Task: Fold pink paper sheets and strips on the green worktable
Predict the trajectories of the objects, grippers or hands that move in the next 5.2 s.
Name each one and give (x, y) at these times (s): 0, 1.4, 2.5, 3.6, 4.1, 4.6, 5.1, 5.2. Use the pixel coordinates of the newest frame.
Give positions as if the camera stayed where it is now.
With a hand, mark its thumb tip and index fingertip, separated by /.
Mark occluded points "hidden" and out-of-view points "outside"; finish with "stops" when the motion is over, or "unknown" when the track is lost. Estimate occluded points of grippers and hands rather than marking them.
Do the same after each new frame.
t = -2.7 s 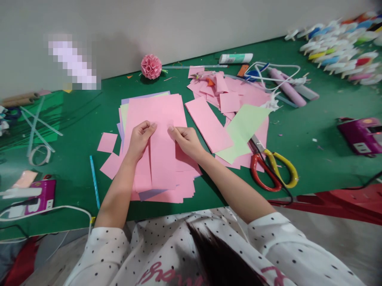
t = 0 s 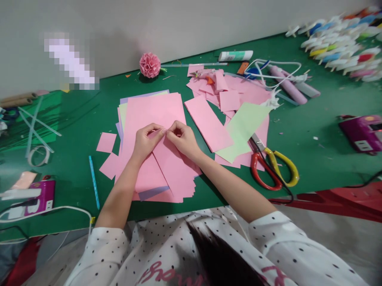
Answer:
creased pink paper sheet: (173, 161) (136, 136) (154, 133) (158, 118) (165, 125) (166, 123) (162, 131) (161, 130)
left hand: (168, 130)/(165, 133) (105, 110)/(107, 113) (140, 118)/(138, 123) (160, 127)/(160, 114) (151, 123)/(150, 114) (151, 126)/(149, 124) (153, 128)/(150, 127) (153, 127)/(152, 123)
right hand: (167, 133)/(172, 136) (167, 141)/(170, 141) (157, 147)/(153, 125) (161, 132)/(165, 119) (177, 114)/(170, 117) (186, 110)/(176, 116) (179, 116)/(178, 110) (177, 118)/(179, 108)

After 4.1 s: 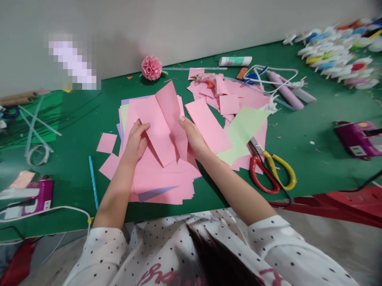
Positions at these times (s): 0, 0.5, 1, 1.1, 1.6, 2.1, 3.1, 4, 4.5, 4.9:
creased pink paper sheet: (165, 127) (167, 125) (162, 132) (162, 131) (149, 108) (152, 110) (148, 109) (150, 120) stops
left hand: (152, 125)/(151, 116) (152, 127)/(150, 125) (153, 129)/(151, 128) (154, 128)/(152, 125) (158, 130)/(152, 119) (161, 133)/(159, 130) (156, 125)/(129, 107) (159, 130)/(157, 130) (158, 130)/(157, 130) (153, 126)/(150, 128)
right hand: (178, 116)/(170, 119) (187, 112)/(177, 118) (180, 118)/(179, 113) (178, 120)/(180, 111) (165, 132)/(171, 112) (162, 135)/(170, 111) (179, 125)/(171, 116) (170, 129)/(169, 128) (167, 132)/(166, 131) (173, 127)/(172, 128)

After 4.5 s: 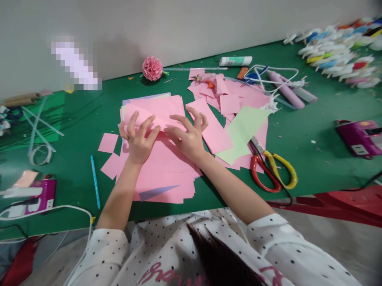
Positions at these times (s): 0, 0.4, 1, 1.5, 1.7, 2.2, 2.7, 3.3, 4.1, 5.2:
creased pink paper sheet: (151, 120) (153, 120) (158, 126) (159, 124) (159, 123) (159, 122) (158, 122) (155, 116) (150, 133) (145, 135)
left hand: (159, 129)/(158, 130) (153, 126)/(151, 128) (144, 122)/(141, 124) (136, 118)/(134, 123) (134, 118)/(131, 124) (134, 118)/(130, 128) (132, 118)/(130, 127) (137, 119)/(128, 115) (162, 135)/(165, 135) (158, 132)/(160, 134)
right hand: (167, 131)/(167, 130) (174, 126)/(173, 128) (183, 120)/(179, 123) (187, 118)/(183, 118) (187, 117)/(184, 116) (187, 116)/(185, 116) (185, 116)/(184, 117) (183, 118)/(184, 126) (168, 133)/(167, 134) (187, 120)/(187, 120)

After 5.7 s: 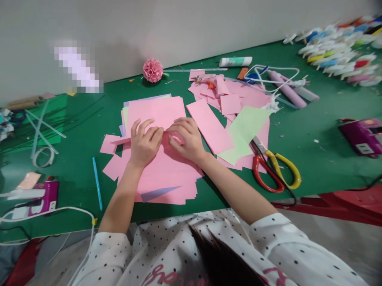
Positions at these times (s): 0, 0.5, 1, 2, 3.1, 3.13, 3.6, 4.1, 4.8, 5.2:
creased pink paper sheet: (149, 136) (152, 137) (158, 131) (160, 126) (162, 120) (164, 119) (167, 122) (161, 121) (157, 121) (162, 110)
left hand: (161, 135)/(165, 132) (158, 136)/(159, 139) (149, 132)/(151, 136) (128, 128)/(130, 131) (128, 120)/(134, 130) (128, 120)/(135, 130) (146, 125)/(148, 126) (157, 131)/(156, 121) (166, 130)/(161, 138) (158, 130)/(157, 137)
right hand: (169, 135)/(166, 133) (169, 135)/(168, 136) (182, 127)/(177, 129) (195, 119)/(192, 119) (196, 114)/(194, 115) (196, 114)/(194, 115) (183, 117)/(186, 114) (169, 131)/(167, 125) (170, 128)/(165, 124) (182, 125)/(176, 114)

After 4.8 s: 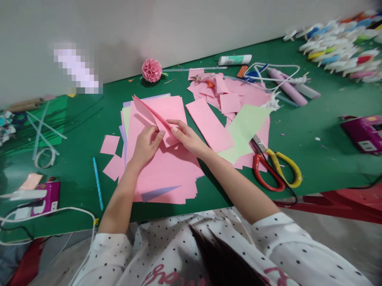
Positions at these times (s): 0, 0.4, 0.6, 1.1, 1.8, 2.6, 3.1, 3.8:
creased pink paper sheet: (156, 121) (161, 110) (165, 107) (167, 95) (140, 89) (177, 118) (172, 119) (153, 125)
left hand: (165, 130)/(160, 138) (158, 130)/(156, 137) (151, 126)/(149, 133) (164, 130)/(160, 126) (146, 123)/(147, 131) (156, 128)/(153, 117) unknown
right hand: (169, 128)/(164, 123) (181, 125)/(175, 113) (184, 128)/(179, 111) (175, 135)/(173, 122) (171, 127)/(177, 126) (170, 128)/(167, 135) (168, 130)/(168, 141) (174, 122)/(173, 137)

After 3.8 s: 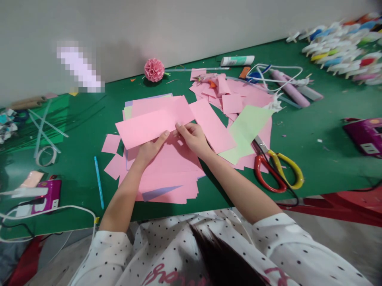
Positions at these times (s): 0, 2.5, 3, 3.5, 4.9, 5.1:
creased pink paper sheet: (155, 125) (143, 130) (154, 123) (168, 113) (204, 119) (191, 116)
left hand: (168, 132)/(166, 132) (167, 134)/(170, 132) (162, 134)/(161, 137) (153, 131)/(154, 135) (151, 129)/(152, 131) (159, 126)/(161, 133)
right hand: (176, 122)/(175, 136) (170, 130)/(171, 139) (174, 128)/(175, 144) (185, 119)/(183, 138) (178, 126)/(179, 137) (180, 123)/(178, 132)

